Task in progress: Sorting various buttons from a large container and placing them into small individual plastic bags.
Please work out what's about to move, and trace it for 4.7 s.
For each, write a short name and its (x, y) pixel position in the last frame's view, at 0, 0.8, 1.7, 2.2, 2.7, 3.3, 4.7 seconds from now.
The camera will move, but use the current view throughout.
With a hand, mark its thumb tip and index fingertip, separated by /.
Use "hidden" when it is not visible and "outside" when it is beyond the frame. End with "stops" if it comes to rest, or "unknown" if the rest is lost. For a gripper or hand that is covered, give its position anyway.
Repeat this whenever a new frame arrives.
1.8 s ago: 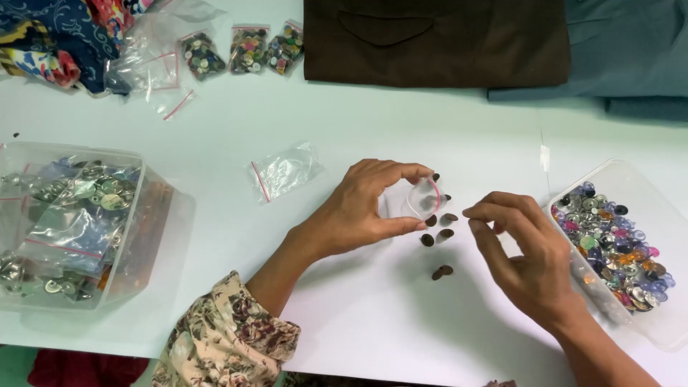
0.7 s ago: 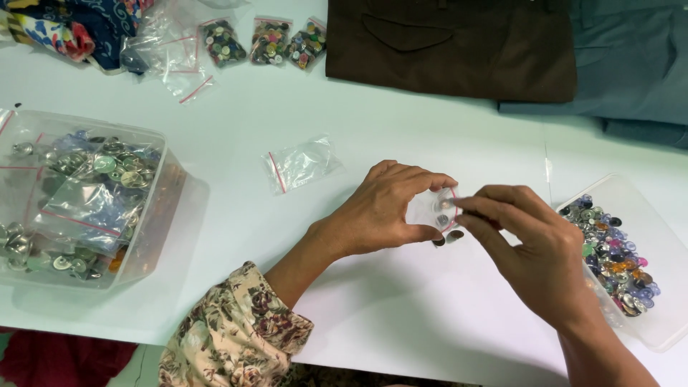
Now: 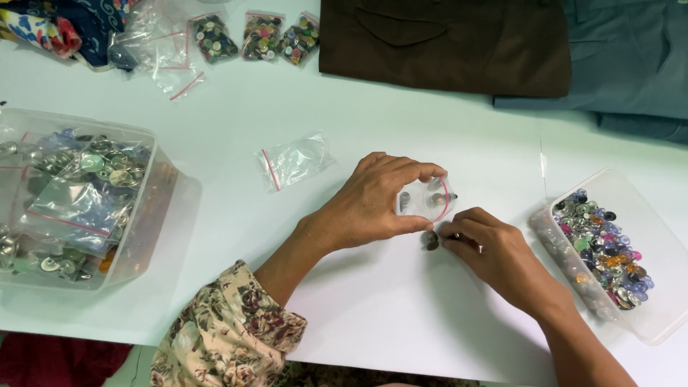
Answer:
dark metal button: (432, 244) (432, 244) (440, 220) (445, 203) hidden hidden hidden
dark metal button: (451, 197) (451, 197) (451, 197) (446, 199) (440, 201) (428, 218) hidden
dark metal button: (444, 175) (444, 175) (444, 175) (444, 175) (444, 175) (444, 175) (462, 182)
left hand: (430, 227)/(441, 172) (429, 232)/(443, 183) (418, 222)/(431, 172) (429, 233)/(444, 187) (420, 216)/(434, 158) (421, 218)/(432, 165) (419, 222)/(432, 170)
right hand: (448, 245)/(444, 232) (468, 203)/(465, 190) (395, 289)/(387, 282) (452, 211)/(450, 196) (450, 194)/(449, 190) (429, 227)/(428, 215) (455, 183)/(456, 175)

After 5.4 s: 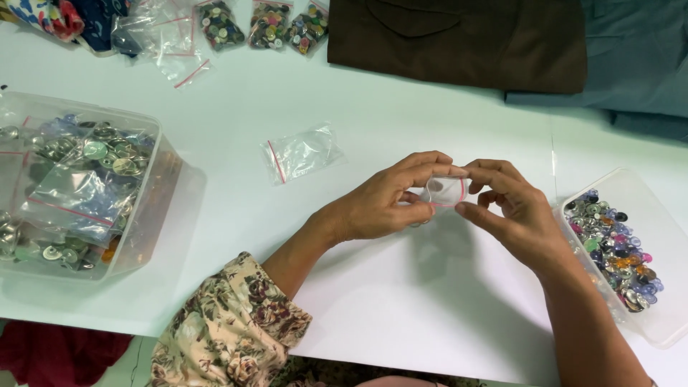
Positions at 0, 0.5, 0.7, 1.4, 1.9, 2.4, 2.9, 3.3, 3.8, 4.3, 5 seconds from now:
small clear zip bag with red seal: (443, 191) (474, 198) (477, 205) (474, 206) (474, 219) (488, 201) (486, 209) (476, 208) (480, 196) (473, 199) (478, 193)
left hand: (429, 208)/(468, 177) (454, 210)/(459, 175) (446, 224)/(453, 186) (456, 233)/(447, 218) (452, 235)/(462, 195) (460, 241)/(462, 215) (469, 237)/(457, 223) (458, 229)/(447, 227) (466, 240)/(463, 203) (451, 239)/(466, 201) (450, 228)/(463, 201)
right hand: (461, 207)/(456, 171) (470, 217)/(469, 208) (479, 217)/(476, 211) (465, 229)/(465, 222) (476, 229)/(476, 209) (487, 223)/(483, 221) (476, 227)/(470, 222) (477, 223)/(471, 216) (473, 230)/(472, 219) (468, 231)/(461, 220) (470, 226)/(466, 215)

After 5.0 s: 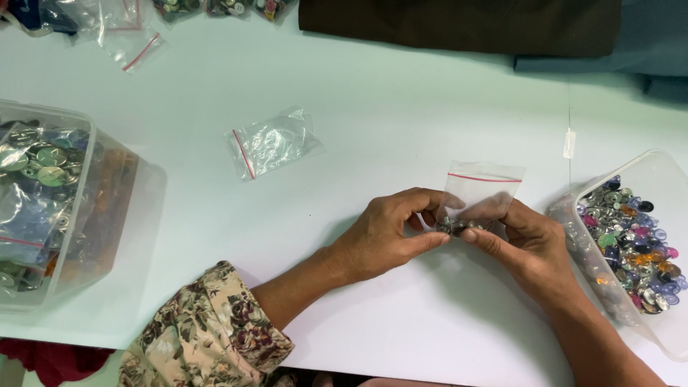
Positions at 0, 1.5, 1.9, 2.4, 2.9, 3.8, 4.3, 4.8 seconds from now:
small clear zip bag with red seal: (477, 198) (473, 205) (474, 206) (468, 210) (470, 205) (460, 204) (464, 214) (462, 213)
left hand: (443, 239)/(459, 208) (449, 228)/(447, 221) (450, 230)/(455, 217) (448, 221)/(446, 218) (460, 251)/(460, 221) (442, 234)/(437, 232) (451, 233)/(446, 228) (450, 230)/(443, 222)
right hand: (467, 235)/(463, 221) (472, 239)/(462, 220) (472, 241)/(467, 231) (483, 229)/(472, 222) (480, 233)/(473, 229) (468, 229)/(467, 211) (462, 240)/(458, 223) (453, 245)/(456, 231)

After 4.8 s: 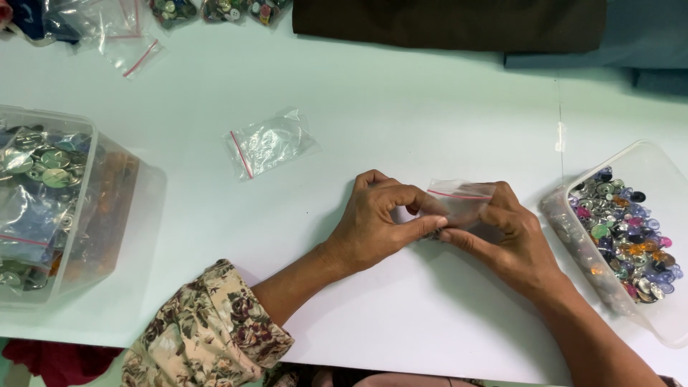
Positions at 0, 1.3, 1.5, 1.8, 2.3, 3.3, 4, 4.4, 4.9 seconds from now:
small clear zip bag with red seal: (456, 206) (453, 223) (450, 222) (459, 237) (458, 239) (435, 225) (282, 260) outside outside
left hand: (444, 223)/(437, 215) (439, 217)/(434, 213) (437, 219)/(435, 215) (453, 236)/(456, 215) (450, 227)/(453, 219) (423, 200)/(422, 199) (251, 259)/(242, 259) outside outside
right hand: (448, 238)/(451, 225) (454, 230)/(455, 221) (472, 219)/(475, 194) (470, 224)/(471, 213) (469, 227)/(470, 218) (431, 239)/(429, 229) (334, 237)/(334, 204) (63, 247)/(38, 197) (26, 222)/outside

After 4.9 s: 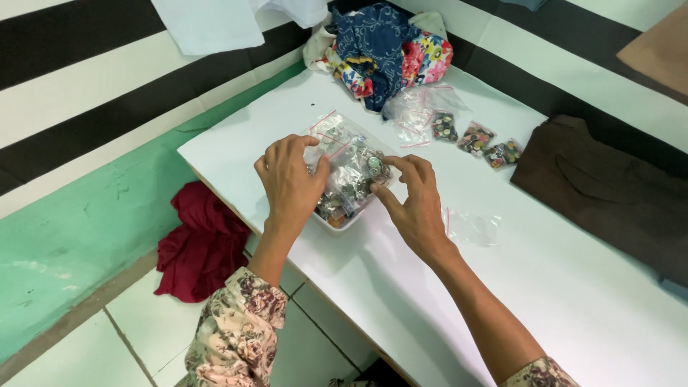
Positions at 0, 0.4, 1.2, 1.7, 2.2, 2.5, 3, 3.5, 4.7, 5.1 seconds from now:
left hand: (323, 160)/(315, 145) (379, 185)/(354, 153) (470, 211)/(445, 174) outside outside outside outside outside outside outside
right hand: (376, 186)/(386, 159) (421, 232)/(424, 209) (543, 381)/(550, 363) outside outside outside outside outside outside outside

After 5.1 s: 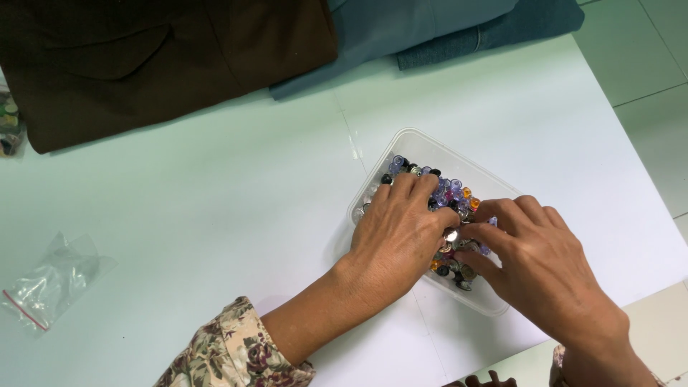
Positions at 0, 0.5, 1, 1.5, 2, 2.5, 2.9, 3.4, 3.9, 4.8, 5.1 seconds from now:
round silver button: hidden (467, 242) (471, 234) (376, 245) (295, 255) (283, 257) (274, 259) stops
left hand: (443, 232)/(445, 228) (443, 226)/(437, 233) (447, 220)/(446, 225) (306, 248)/(304, 254) (275, 264)/(272, 265) (275, 261)/(286, 254) (398, 221)/(411, 228) (379, 265)/(406, 249) (397, 244)/(403, 250) (426, 236)/(406, 251) (425, 234)/(407, 250)
right hand: (461, 253)/(467, 231) (474, 247)/(466, 233) (478, 235)/(471, 223) (356, 232)/(359, 225) (313, 260)/(314, 256) (343, 248)/(332, 241) (437, 225)/(425, 204) (465, 268)/(453, 257) (495, 259)/(464, 243) (467, 267)/(467, 276) (471, 256)/(464, 247)

